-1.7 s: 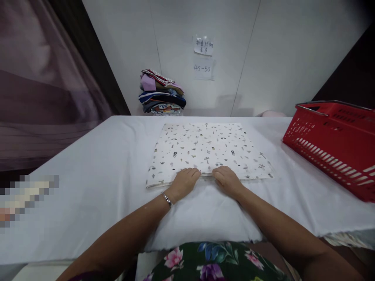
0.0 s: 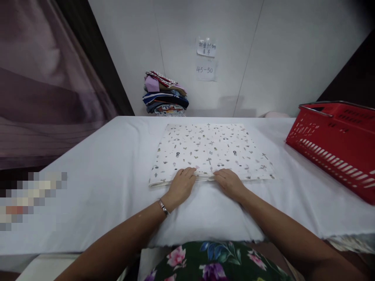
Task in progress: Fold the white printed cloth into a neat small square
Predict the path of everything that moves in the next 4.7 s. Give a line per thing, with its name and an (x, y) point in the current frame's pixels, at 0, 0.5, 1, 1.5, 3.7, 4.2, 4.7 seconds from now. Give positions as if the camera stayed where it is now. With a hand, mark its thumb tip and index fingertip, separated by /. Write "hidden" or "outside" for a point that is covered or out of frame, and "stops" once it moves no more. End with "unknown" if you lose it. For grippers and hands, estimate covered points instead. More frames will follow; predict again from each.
white printed cloth: (209, 150) (209, 151) (209, 152) (206, 151) (200, 151) (200, 153) (202, 152)
left hand: (191, 179)/(194, 181) (182, 184)/(184, 187) (182, 185)/(184, 186) (199, 180)/(205, 177) (204, 177)/(208, 178) (208, 183)/(210, 187) (208, 185)/(211, 187)
right hand: (217, 179)/(213, 179) (216, 180)/(212, 181) (214, 181)/(208, 180) (213, 180)/(208, 179) (272, 168)/(276, 171) (280, 174)/(279, 169) unknown

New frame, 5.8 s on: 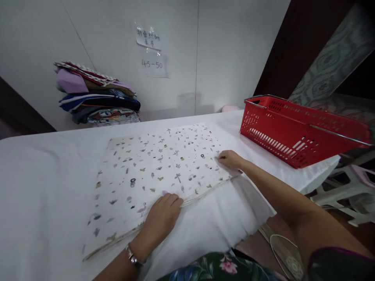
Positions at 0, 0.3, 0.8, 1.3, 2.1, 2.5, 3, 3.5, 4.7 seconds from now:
right hand: (218, 159)/(217, 161) (224, 155)/(222, 156) (231, 178)/(227, 177) (230, 173)/(226, 174) (231, 175)/(229, 179) (232, 175)/(230, 177) (234, 178)/(229, 178) (231, 172)/(228, 172) (238, 173)/(230, 172)

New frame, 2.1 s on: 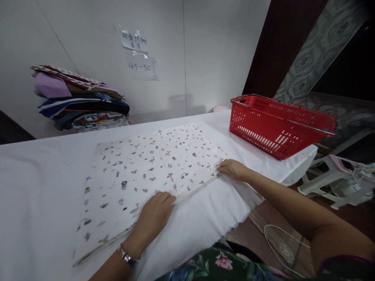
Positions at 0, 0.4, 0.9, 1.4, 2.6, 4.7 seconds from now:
white printed cloth: (154, 169) (154, 169) (154, 169) (154, 169) (154, 170) (163, 170)
left hand: (172, 204)/(176, 202) (172, 204)/(176, 202) (172, 205)/(176, 203) (172, 204)/(176, 202) (173, 200)/(175, 198) (74, 264)/(86, 244)
right hand: (221, 171)/(220, 175) (222, 170)/(221, 173) (224, 174)/(220, 174) (221, 168)/(219, 169) (228, 169)/(220, 168) (203, 178)/(196, 173)

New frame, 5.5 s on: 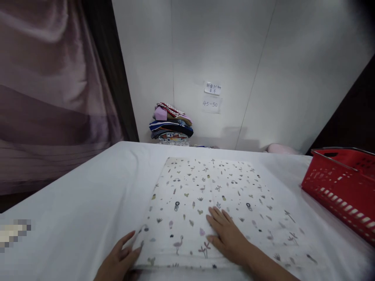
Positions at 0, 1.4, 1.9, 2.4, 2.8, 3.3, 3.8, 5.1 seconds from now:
white printed cloth: (217, 203) (218, 200) (237, 200) (250, 202) (252, 202) (257, 201) (250, 199) (216, 207)
left hand: (144, 241)/(137, 231) (168, 163)/(169, 166) (221, 141)/(220, 143) (225, 170)/(225, 170) (224, 209)/(226, 206) (236, 237)/(240, 229) (248, 260)/(250, 244) (189, 277)/(200, 252)
right hand: (210, 238)/(206, 216) (174, 234)/(175, 214) (279, 225)/(272, 214) (306, 245)/(296, 239) (308, 239)/(299, 231) (315, 221)/(309, 214) (313, 247)/(310, 241) (202, 262)/(196, 252)

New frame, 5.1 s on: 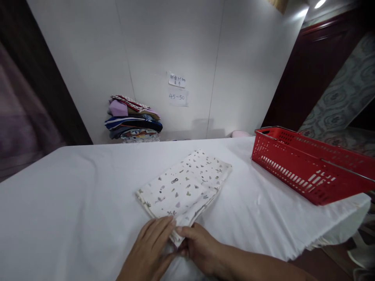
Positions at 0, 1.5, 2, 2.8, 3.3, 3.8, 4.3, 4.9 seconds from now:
white printed cloth: (186, 187) (179, 202) (180, 201) (175, 139) (174, 182) stops
right hand: (178, 232)/(173, 228) (227, 187)/(228, 190) (235, 186)/(231, 184) (222, 138)/(223, 136) (220, 185)/(223, 175) (219, 193)/(216, 185) (191, 200)/(187, 200) (193, 200)/(186, 199)

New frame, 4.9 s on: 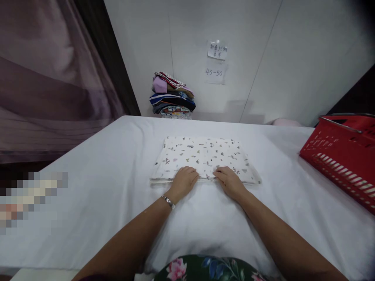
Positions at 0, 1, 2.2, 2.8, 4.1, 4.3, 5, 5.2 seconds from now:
white printed cloth: (204, 158) (204, 158) (203, 159) (198, 158) (206, 163) (207, 165) stops
left hand: (199, 177)/(199, 179) (200, 180)/(201, 177) (191, 180)/(200, 174) (188, 180)/(200, 175) (190, 187)/(203, 182) (191, 186)/(199, 181) (149, 185)/(151, 188) (151, 184)/(152, 189)
right hand: (219, 177)/(211, 174) (218, 179)/(211, 175) (225, 178)/(216, 172) (258, 182)/(248, 172) (262, 182)/(265, 184) (254, 178)/(253, 174) (161, 183)/(160, 182) (163, 177)/(161, 179)

